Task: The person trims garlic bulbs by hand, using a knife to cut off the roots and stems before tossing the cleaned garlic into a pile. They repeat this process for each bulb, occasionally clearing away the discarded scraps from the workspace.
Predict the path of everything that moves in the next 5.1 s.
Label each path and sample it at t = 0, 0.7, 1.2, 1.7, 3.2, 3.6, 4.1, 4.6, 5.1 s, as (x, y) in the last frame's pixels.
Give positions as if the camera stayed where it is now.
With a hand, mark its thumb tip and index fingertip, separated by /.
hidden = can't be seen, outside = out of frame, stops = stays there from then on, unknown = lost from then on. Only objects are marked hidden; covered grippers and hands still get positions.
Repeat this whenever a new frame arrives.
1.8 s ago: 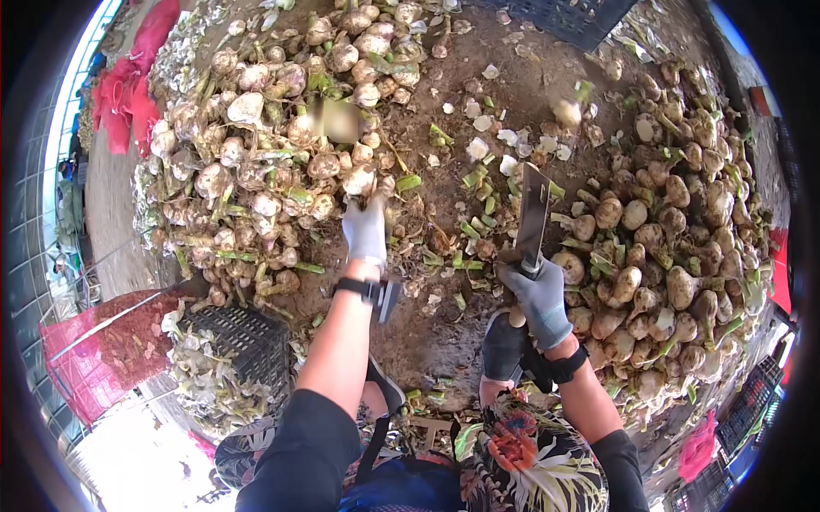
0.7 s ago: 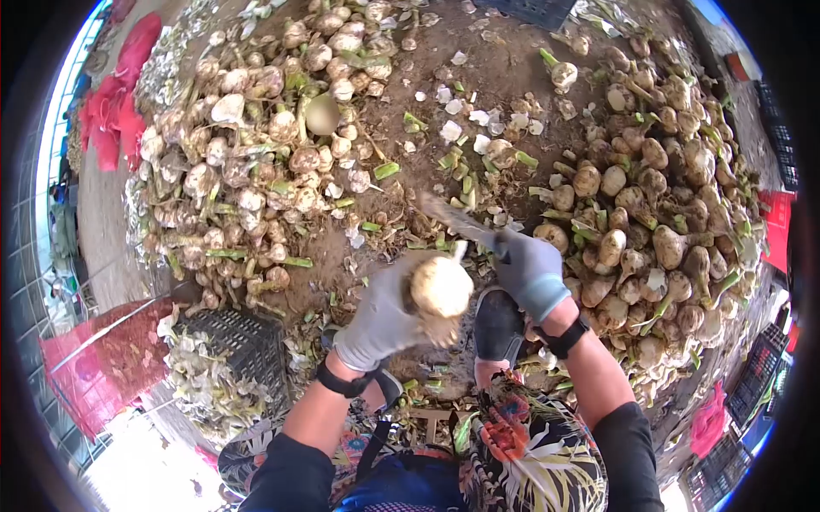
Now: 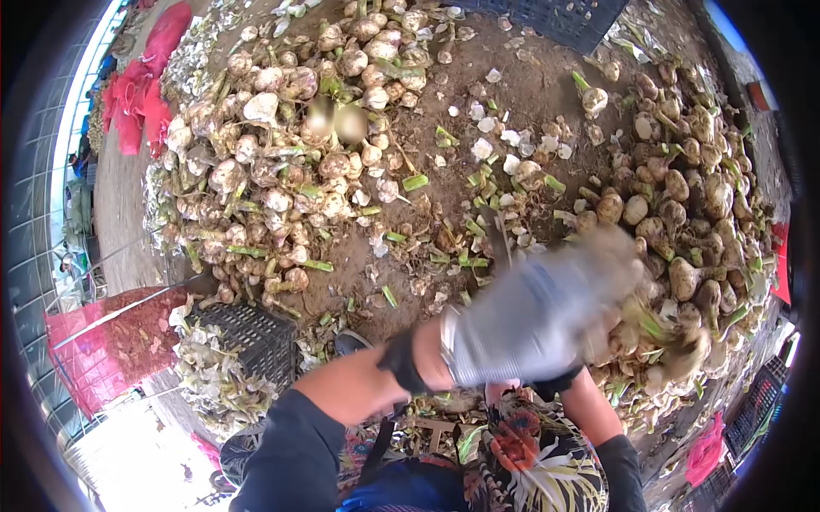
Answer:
steel cleaver: (501, 243) (537, 222) (540, 236) (450, 269) (550, 229) (514, 205) (547, 178) (451, 261) (499, 227)
garlic bulb: hidden (390, 206) (400, 200) (452, 247) (489, 243) (654, 242) hidden hidden hidden
garlic bulb: hidden (406, 136) (406, 136) (406, 136) (406, 136) (406, 136) (433, 164) (465, 229) (469, 290)
garlic bulb: hidden (530, 97) (430, 107) stops
left hand: (578, 323)/(612, 280) (398, 214)/(395, 192) (395, 211)/(391, 178) (456, 272)/(448, 231) (490, 272)/(502, 270) (579, 211)/(591, 154) (450, 184)/(433, 152) (465, 267)/(458, 212) (477, 316)/(472, 251)
right hand: (500, 302)/(502, 292) (510, 267)/(510, 259) (509, 283)/(509, 276) (492, 288)/(493, 270) (524, 274)/(526, 261) (510, 271)/(509, 262) (503, 223)/(503, 211) (498, 278)/(498, 258) (520, 268)/(520, 255)

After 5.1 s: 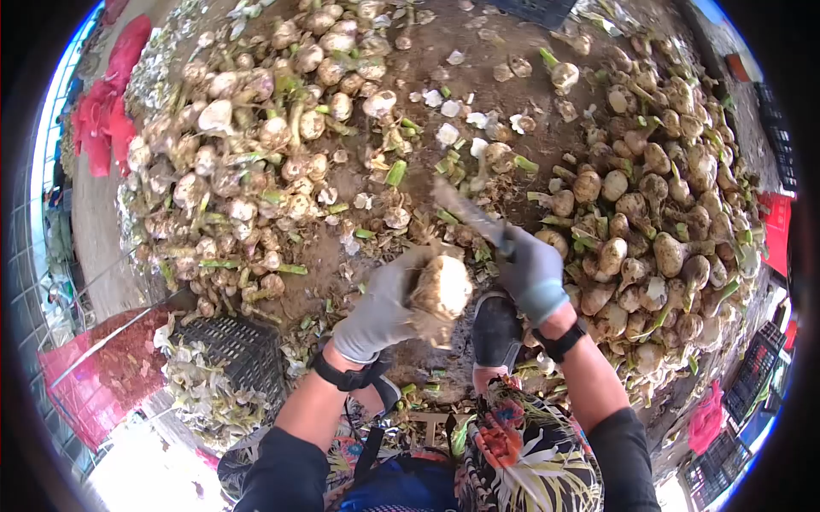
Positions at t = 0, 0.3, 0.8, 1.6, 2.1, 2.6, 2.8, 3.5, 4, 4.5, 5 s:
steel cleaver: (470, 215) (447, 247) (535, 207) (475, 195) (460, 221) (499, 205) (513, 199) (406, 227) (468, 206) (487, 236) (503, 202)
garlic bulb: (441, 287) (429, 265) hidden hidden hidden hidden hidden hidden hidden hidden hidden
garlic bulb: (379, 104) (379, 104) (379, 104) (440, 215) (429, 261) (669, 237) (697, 214) stops
garlic bulb: (340, 106) (340, 106) (340, 106) (340, 106) (340, 106) (340, 106) (339, 99) (416, 199) (428, 269) (441, 246) hidden
left hand: (450, 315)/(441, 245) (432, 298)/(441, 284) (457, 123)/(428, 121) (462, 248)/(442, 197) (448, 296)/(430, 234) (554, 190)/(533, 114) (371, 97)/(342, 83) (424, 230)/(409, 182) (447, 301)/(436, 239) (462, 288)/(481, 269) (369, 175)/(369, 156)
right hand: (496, 256)/(495, 242) (464, 273)/(463, 256) (507, 255)/(506, 245) (479, 240)/(478, 216) (495, 262)/(494, 249) (495, 270)/(494, 260) (493, 249)/(493, 237) (463, 240)/(461, 217) (494, 244)/(493, 236) (489, 270)/(486, 256) (486, 255)/(485, 244)

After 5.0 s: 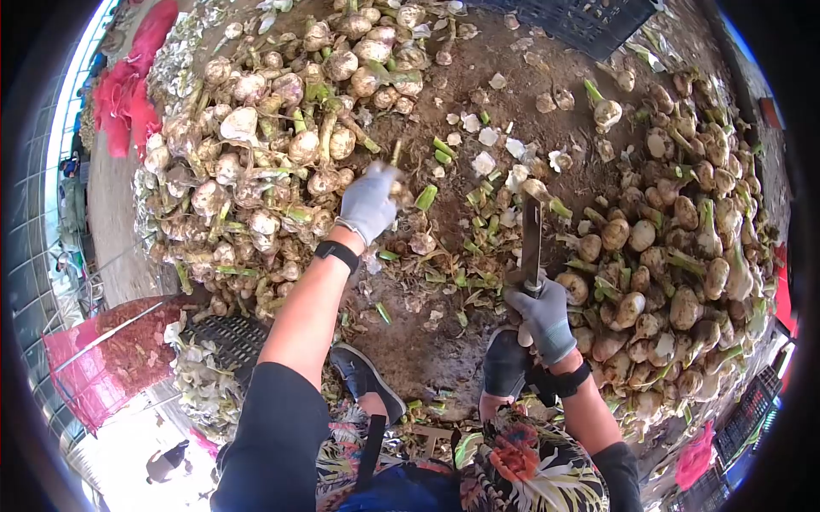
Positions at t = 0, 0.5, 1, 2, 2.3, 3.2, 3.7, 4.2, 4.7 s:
steel cleaver: (532, 243) (550, 243) (621, 206) (465, 292) (495, 285) (517, 284) (480, 303) (444, 330) (546, 284)
small garlic bulb: (398, 193) (438, 219) hidden hidden hidden hidden hidden hidden hidden
garlic bulb: hidden hidden hidden hidden hidden (436, 246) (450, 300) (449, 306) (480, 349)
left hand: (398, 198)/(400, 178) (450, 236)/(453, 212) (538, 185)/(549, 157) (406, 354)/(390, 332) (430, 277)/(411, 248) (436, 256)/(434, 218) (453, 327)/(463, 291) (444, 343)/(432, 293) (468, 341)/(481, 320)
right hand: (509, 295)/(509, 283) (516, 286)/(518, 274) (560, 241)/(561, 228) (454, 342)/(456, 334) (477, 329)/(476, 319) (492, 323)/(493, 316) (483, 329)/(482, 303) (487, 338)/(485, 318) (502, 329)/(493, 319)

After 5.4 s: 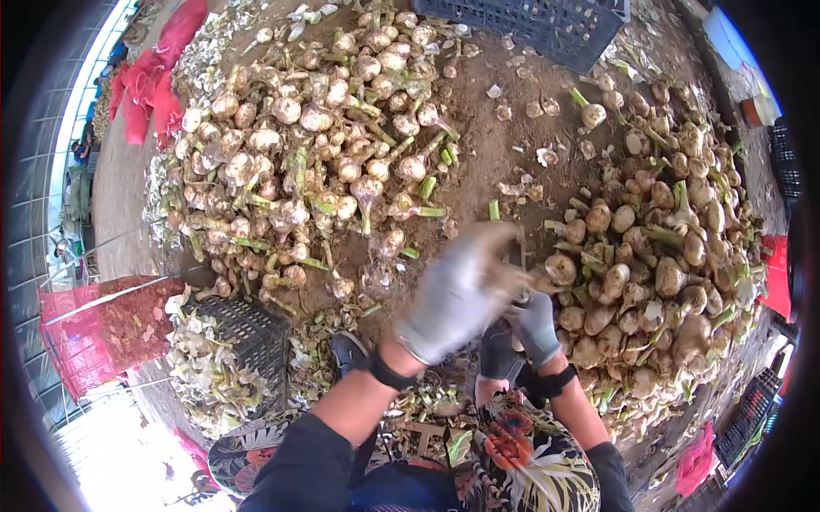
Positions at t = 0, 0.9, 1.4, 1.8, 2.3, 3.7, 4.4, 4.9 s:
steel cleaver: (518, 256) (465, 287) (439, 306) (437, 310) (498, 273) (539, 222) (449, 302) (453, 308)
garlic bulb: (389, 242) (443, 277) (447, 281) (440, 289) (469, 338) hidden hidden hidden
garlic bulb: (366, 191) (366, 191) (366, 191) (366, 191) (366, 191) (458, 245) (461, 277) (463, 282)
left hand: (505, 280)/(501, 234) (465, 315)/(453, 269) (441, 324)/(429, 269) (443, 334)/(424, 274) (487, 377)/(486, 322) (471, 273)/(452, 208) (470, 322)/(449, 263) (475, 326)/(459, 264)
right hand: (508, 305)/(503, 294) (486, 303)/(486, 281) (488, 310)/(488, 299) (477, 319)/(475, 302) (486, 313)/(484, 304) (497, 263)/(492, 255) (498, 316)/(498, 298) (500, 319)/(500, 304)

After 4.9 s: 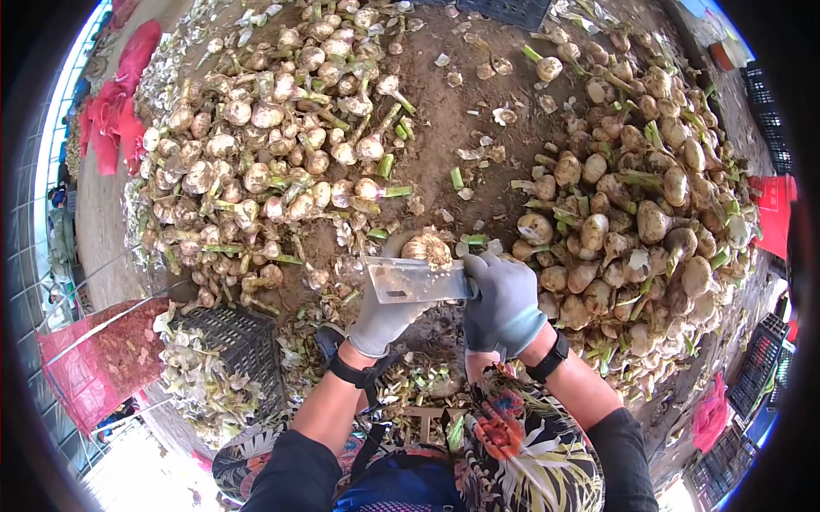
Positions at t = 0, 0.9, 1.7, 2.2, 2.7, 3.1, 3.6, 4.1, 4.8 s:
steel cleaver: (420, 282) (454, 261) (500, 224) (501, 202) (474, 208) (410, 297) (465, 236) (406, 317) (480, 232)
garlic bulb: (425, 252) (426, 320) hidden hidden hidden hidden hidden hidden hidden
garlic bulb: (366, 189) (366, 189) (360, 179) (384, 220) (417, 263) (410, 264) (420, 309) (406, 296) (528, 311)
left hand: (443, 296)/(418, 234) (435, 341)/(439, 302) (381, 196)/(362, 178) (397, 229)/(382, 203) (446, 289)/(425, 241) (422, 298)/(406, 243) (429, 339)/(437, 281) (411, 336)/(412, 276) (513, 347)/(550, 332)
right hand: (472, 286)/(469, 270) (463, 293)/(463, 281) (486, 269)/(485, 262) (476, 250)/(474, 241) (441, 258)/(434, 246) (465, 299)/(450, 274) (487, 273)/(490, 260) (457, 313)/(446, 289) (482, 293)/(469, 282)

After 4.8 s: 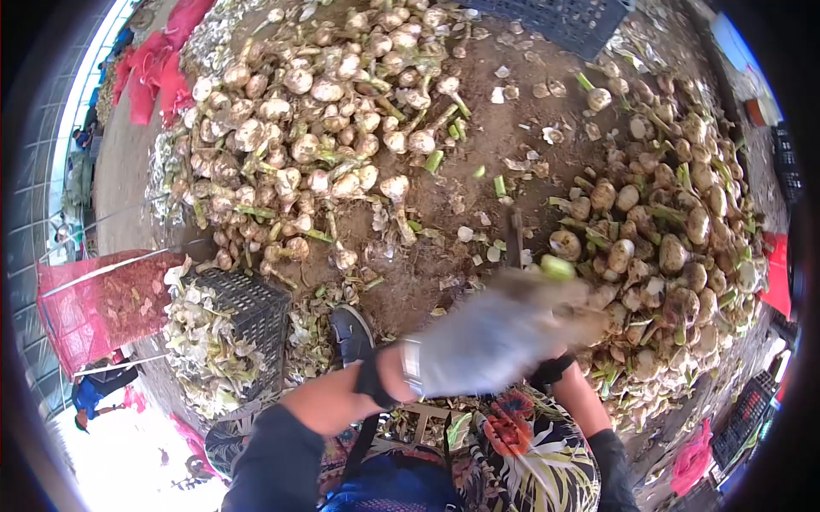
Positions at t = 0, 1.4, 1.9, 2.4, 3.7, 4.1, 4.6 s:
steel cleaver: (515, 239) (439, 277) (501, 241) (485, 251) (550, 215) (542, 232) (460, 271)
garlic bulb: (395, 187) (454, 245) (459, 261) (562, 258) hidden hidden hidden
garlic bulb: hidden hidden hidden hidden (481, 283) (478, 248) (471, 247)
left hand: (548, 342)/(585, 330) (460, 284)/(441, 231) (463, 277)/(466, 241) (550, 291)/(577, 242) (479, 306)/(483, 274) (473, 274)/(477, 240) (463, 280)/(454, 235)
right hand: (508, 297)/(497, 285) (490, 291)/(486, 271) (500, 278)/(503, 263) (472, 289)/(471, 283) (501, 255)/(494, 237) (501, 259)/(501, 233) (507, 288)/(506, 265)

